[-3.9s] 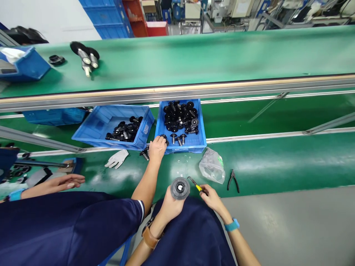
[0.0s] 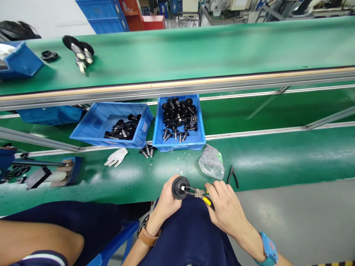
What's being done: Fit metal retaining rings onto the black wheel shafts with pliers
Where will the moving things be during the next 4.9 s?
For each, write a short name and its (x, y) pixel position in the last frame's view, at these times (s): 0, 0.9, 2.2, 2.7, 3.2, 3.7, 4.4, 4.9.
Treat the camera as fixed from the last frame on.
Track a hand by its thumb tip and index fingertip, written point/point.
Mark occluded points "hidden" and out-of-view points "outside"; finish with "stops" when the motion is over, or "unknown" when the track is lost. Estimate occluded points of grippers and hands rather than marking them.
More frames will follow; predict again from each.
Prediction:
yellow-handled pliers: (203, 195) (201, 195) (198, 181) stops
black wheel with metal shaft: hidden hidden hidden hidden (191, 120) (189, 152) (193, 182) (170, 187)
right hand: (208, 197)/(204, 187) (206, 197)/(202, 189) (199, 183)/(199, 181) (186, 142)/(185, 144) (181, 126)/(184, 125) (191, 146)/(185, 150) (212, 172)/(196, 174) (187, 173)/(189, 171)

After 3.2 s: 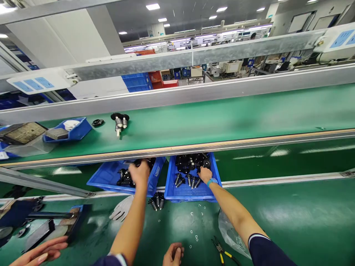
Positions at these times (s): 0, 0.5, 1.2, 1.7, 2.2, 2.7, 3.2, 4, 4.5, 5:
black wheel with metal shaft: (206, 165) (210, 215) outside outside outside outside outside outside outside outside
left hand: (183, 244)/(183, 247) (200, 232)/(194, 213) outside outside outside outside outside outside outside outside
right hand: (196, 171)/(198, 169) (212, 208)/(204, 211) (246, 257)/(222, 252) (206, 239)/(208, 237) (197, 249)/(198, 238) outside/(200, 251) outside outside outside outside

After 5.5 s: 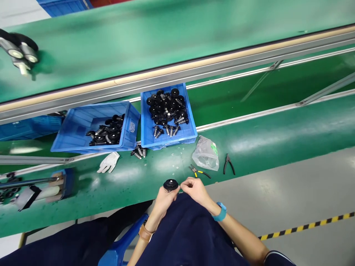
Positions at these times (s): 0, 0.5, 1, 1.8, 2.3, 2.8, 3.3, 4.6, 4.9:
black-handled pliers: (228, 161) (228, 161) (229, 169) (171, 210) (171, 204) (172, 205) (168, 207) (158, 214) (156, 215)
black wheel with metal shaft: (171, 185) (166, 187) (145, 196) (135, 209) (132, 208) (131, 211) (125, 214) (137, 209) (136, 209)
small metal retaining ring: (181, 185) (176, 188) (158, 196) (150, 211) (147, 209) (152, 208) (147, 211) (139, 210) (139, 209)
left hand: (182, 185)/(175, 195) (177, 185)/(171, 197) (158, 194)/(153, 207) (148, 209)/(144, 223) (145, 208)/(143, 220) (144, 211)/(141, 220) (138, 216)/(136, 222) (140, 208)/(143, 207) (138, 209)/(142, 208)
right hand: (181, 186)/(181, 190) (229, 160)/(233, 162) (227, 165)/(224, 167) (176, 214)/(169, 198) (177, 207)/(170, 193) (180, 207)/(169, 194) (179, 209)/(163, 193) (166, 218)/(160, 209) (166, 219)/(160, 211)

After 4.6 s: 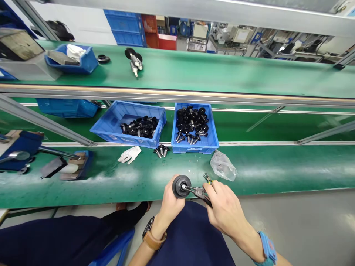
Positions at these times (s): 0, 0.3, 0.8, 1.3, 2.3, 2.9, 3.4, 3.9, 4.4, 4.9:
black-handled pliers: (201, 193) (199, 194) (199, 195) (197, 194) (201, 196) (206, 197) (203, 198) (211, 192) (251, 171) (241, 175)
black wheel with metal shaft: (181, 186) (180, 186) (179, 187) (178, 185) (181, 186) (188, 189) (188, 185) (196, 181) (194, 169) (199, 169)
small metal retaining ring: (184, 187) (183, 187) (181, 188) (180, 186) (184, 186) (190, 189) (189, 186) (197, 181) hidden hidden
left hand: (183, 186)/(188, 185) (181, 187)/(186, 186) (181, 190)/(186, 188) (181, 188)/(185, 186) (182, 188)/(186, 181) (189, 190)/(195, 190) (193, 167)/(190, 162) (201, 180)/(199, 174) (201, 171)/(198, 170) (208, 171)/(205, 170)
right hand: (208, 197)/(203, 189) (208, 197)/(203, 191) (210, 200)/(203, 194) (211, 200)/(204, 196) (212, 204)/(206, 199) (220, 203)/(211, 195) (217, 204)/(210, 196) (225, 199)/(218, 189) (246, 172)/(249, 172) (216, 182)/(222, 178)

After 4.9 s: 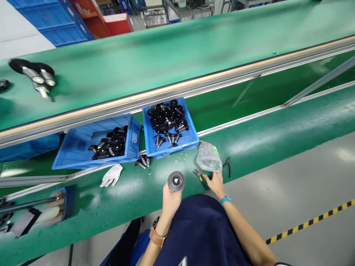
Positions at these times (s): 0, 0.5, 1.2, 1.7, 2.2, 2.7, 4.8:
yellow-handled pliers: (200, 177) (200, 178) (191, 195) (193, 196) (192, 198) (187, 193) (196, 168)
black wheel with metal shaft: (176, 181) (172, 186) (169, 186) (171, 187) (171, 188) (168, 185) hidden
left hand: (185, 181)/(184, 179) (179, 187)/(180, 181) (172, 187)/(176, 184) (174, 188)/(179, 184) (173, 188)/(178, 186) (173, 186)/(172, 182) unknown
right hand: (207, 175)/(213, 169) (200, 180)/(198, 183) (194, 198)/(191, 190) (197, 198)/(194, 190) (202, 200)/(195, 188) (194, 195)/(192, 196) unknown

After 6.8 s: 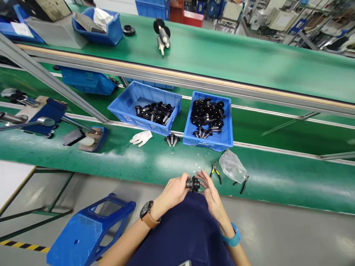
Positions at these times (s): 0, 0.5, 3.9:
black wheel with metal shaft: (193, 184) (196, 180) (149, 163)
left hand: (186, 186)/(189, 182) (191, 184)/(194, 178) (149, 168)/(147, 167)
right hand: (206, 187)/(201, 172) (196, 191)/(194, 168) (163, 196)/(164, 199)

